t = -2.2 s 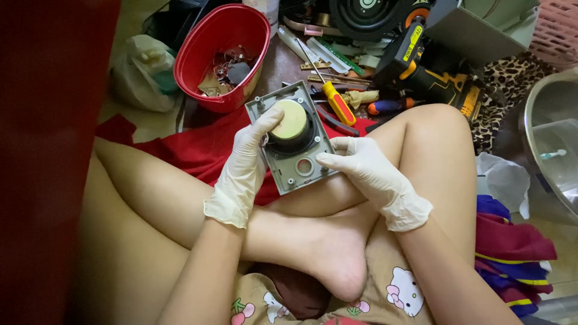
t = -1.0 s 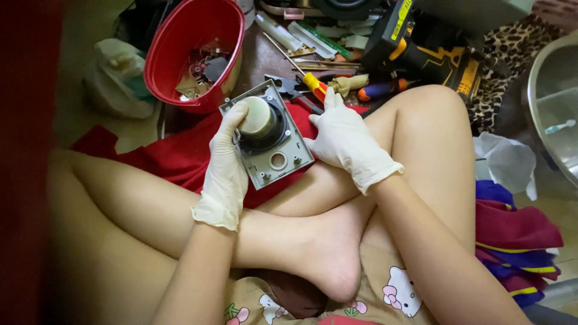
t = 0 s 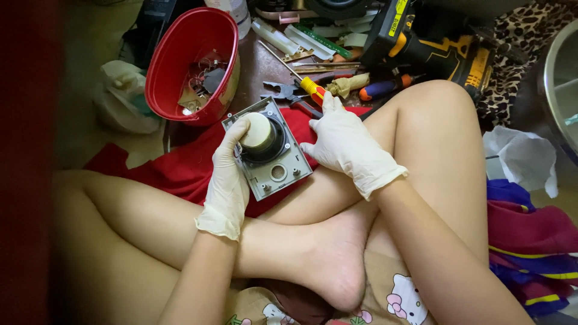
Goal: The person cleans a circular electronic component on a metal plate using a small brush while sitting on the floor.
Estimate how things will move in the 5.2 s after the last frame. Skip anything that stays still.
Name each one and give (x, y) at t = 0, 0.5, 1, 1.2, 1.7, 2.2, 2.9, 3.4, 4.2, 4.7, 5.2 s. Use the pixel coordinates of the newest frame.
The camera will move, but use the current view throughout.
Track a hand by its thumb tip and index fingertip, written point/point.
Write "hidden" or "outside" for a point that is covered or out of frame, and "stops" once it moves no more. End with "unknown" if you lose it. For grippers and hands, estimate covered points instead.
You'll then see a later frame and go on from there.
gray plate with round speaker: (267, 148) (263, 147) (277, 167) (276, 166) (271, 163) (268, 163) (255, 152) (252, 152) (255, 149) (259, 148) (260, 147)
screwdriver with tan wrapped handle: (349, 85) (349, 85) (349, 85) (349, 85) (349, 85) (337, 96) (346, 72) (336, 78) (316, 81) (299, 92) (308, 107)
yellow and red screwdriver: (313, 89) (313, 89) (313, 89) (310, 100) (290, 98) stops
left hand: (251, 122)/(252, 118) (241, 117)/(245, 115) (256, 129)/(263, 132) (258, 128)/(265, 134) (261, 127)/(257, 134) (281, 136)/(273, 137) (285, 149)/(269, 135) (263, 131)/(250, 112) (250, 99)/(249, 108) (251, 104)/(253, 117) (250, 106)/(251, 119)
right hand: (302, 147)/(312, 123) (308, 147)/(333, 142) (328, 131)/(356, 117) (332, 131)/(353, 116) (352, 98)/(356, 77) (364, 87)/(360, 80) (344, 76)/(358, 61) (358, 69)/(355, 65) (334, 72)/(327, 59) (312, 86)/(313, 74) (310, 91)/(318, 96)

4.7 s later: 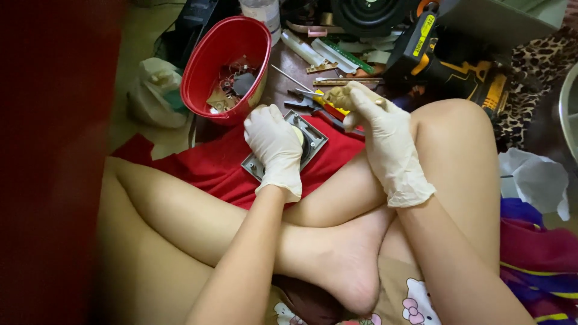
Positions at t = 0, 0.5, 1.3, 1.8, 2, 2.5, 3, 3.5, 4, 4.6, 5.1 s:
screwdriver with tan wrapped handle: (343, 97) (342, 113) (337, 121) (321, 129) (317, 130) (334, 123) (339, 113) (341, 110) (312, 144) (322, 142) (325, 143)
right hand: (353, 93)/(352, 82) (345, 99)/(351, 104) (343, 101)/(347, 102) (334, 109)/(339, 109) (336, 108)/(341, 107) (333, 107)/(339, 106) (344, 99)/(348, 99) (320, 101)/(331, 107) (297, 137)/(307, 133) (312, 134)/(320, 132) (311, 135)/(319, 134)

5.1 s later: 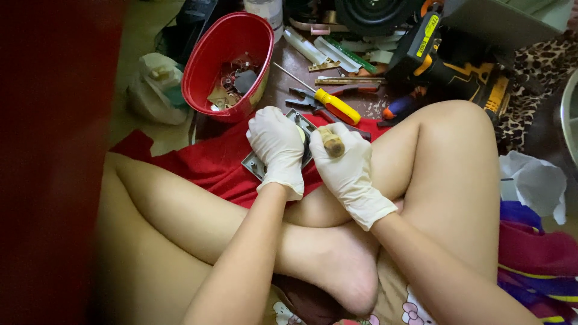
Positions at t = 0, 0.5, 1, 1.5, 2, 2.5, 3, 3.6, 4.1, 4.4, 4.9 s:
screwdriver with tan wrapped handle: (331, 142) (329, 142) (332, 143) (336, 142) (347, 140) (350, 135) (343, 139) (329, 147) (334, 152) (331, 152) (324, 157)
right hand: (313, 135)/(321, 134) (313, 135)/(321, 136) (315, 136)/(321, 136) (319, 133)/(323, 136) (325, 133)/(322, 139) (332, 125)/(329, 128) (327, 128)/(322, 132) (313, 139)/(315, 132) (317, 141)/(319, 134) (314, 142)/(317, 135) (309, 149)/(311, 140)

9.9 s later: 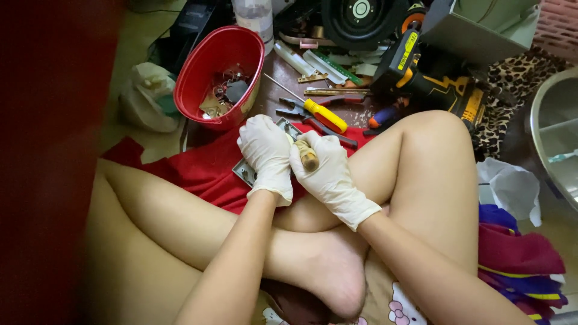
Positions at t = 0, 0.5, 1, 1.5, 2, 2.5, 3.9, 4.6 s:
screwdriver with tan wrapped handle: (306, 154) (312, 150) (310, 155) (306, 153) (311, 152) (319, 144) (318, 148) (317, 149)
right hand: (291, 152)/(298, 145) (298, 144)/(301, 142) (296, 149)/(301, 145) (293, 149)/(297, 144) (291, 135)/(291, 118) (305, 143)/(300, 135) (307, 150)/(300, 141) (308, 151)/(301, 143)

